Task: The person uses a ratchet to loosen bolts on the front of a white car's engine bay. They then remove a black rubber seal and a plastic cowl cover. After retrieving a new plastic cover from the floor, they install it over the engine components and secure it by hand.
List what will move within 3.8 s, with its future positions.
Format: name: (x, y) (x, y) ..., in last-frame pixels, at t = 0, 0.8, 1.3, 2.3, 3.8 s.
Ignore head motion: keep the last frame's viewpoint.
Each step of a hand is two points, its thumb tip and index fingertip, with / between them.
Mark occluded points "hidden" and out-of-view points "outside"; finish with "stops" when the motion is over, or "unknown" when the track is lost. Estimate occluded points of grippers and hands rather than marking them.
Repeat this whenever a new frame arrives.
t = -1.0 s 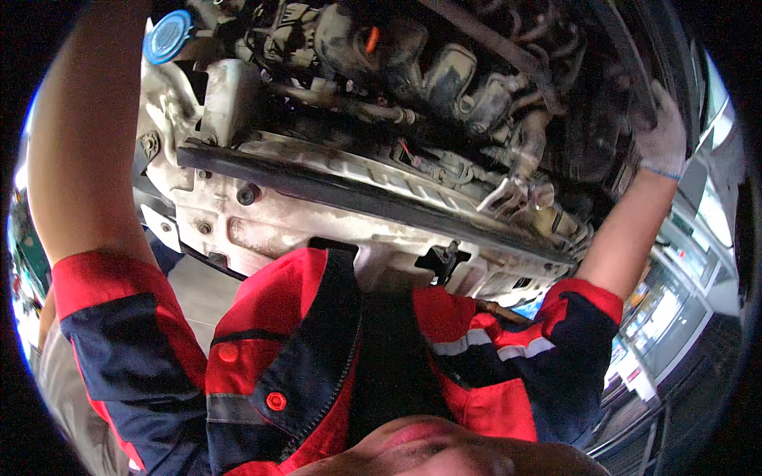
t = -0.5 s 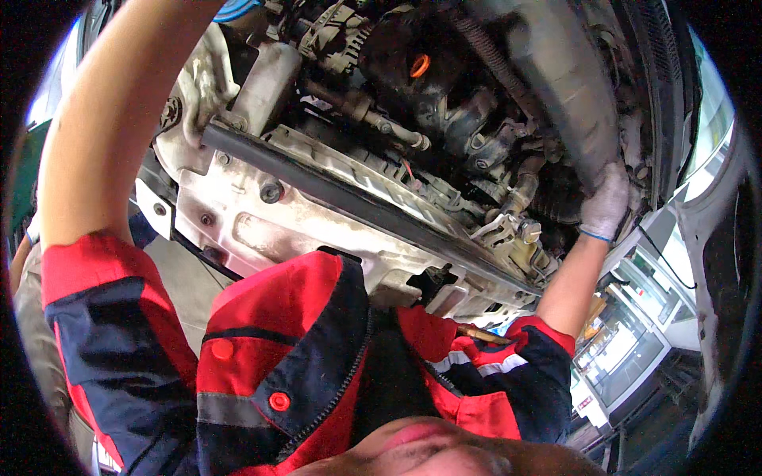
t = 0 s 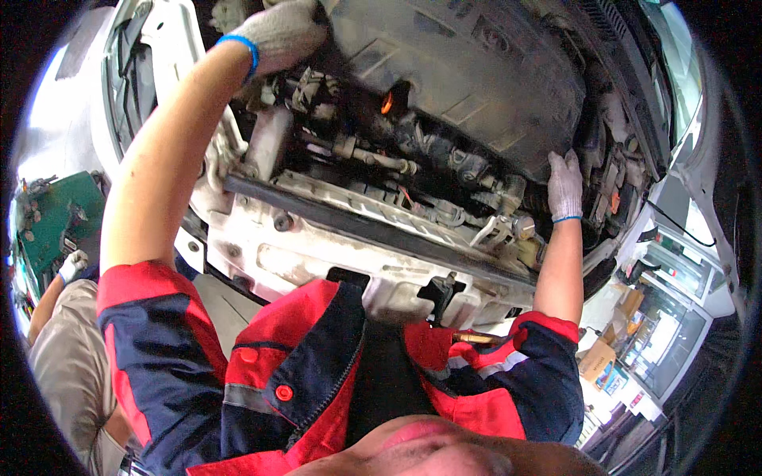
left hand: (320, 33)/(314, 15) (322, 5)/outside (365, 4)/outside (426, 1)/outside unknown
right hand: (553, 148)/(567, 149) (561, 139)/(576, 148) (554, 137)/(572, 148) (471, 26)/(495, 7) (564, 85)/(570, 101)

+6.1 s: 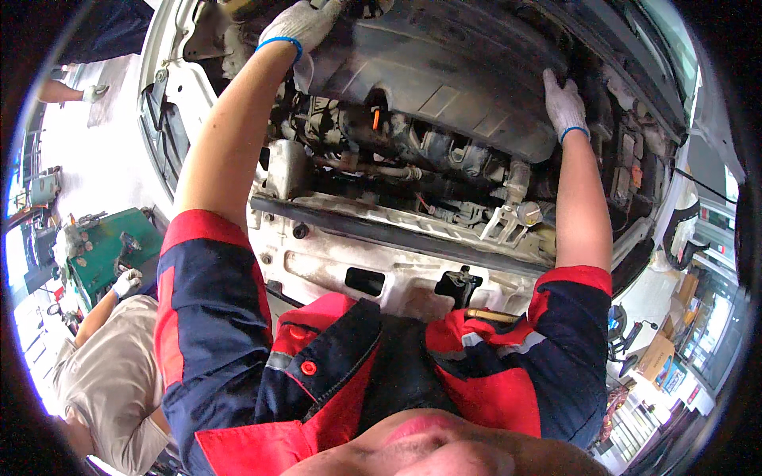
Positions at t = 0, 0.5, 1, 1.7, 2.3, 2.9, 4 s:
dark plastic engine cover: (435, 74) (441, 79) (436, 92) (445, 54) (433, 107) stops
left hand: (340, 1)/(311, 16) (343, 11)/(311, 16) (370, 6)/outside (413, 37)/outside (230, 306)/(222, 298) (274, 369)/(274, 368) (218, 358)/(222, 354)
right hand: (546, 68)/(572, 80) (545, 71)/(574, 82) (465, 46)/(486, 23) (470, 78)/(512, 48) (428, 300)/(434, 276) (412, 282)/(434, 264) (356, 371)/(371, 356)

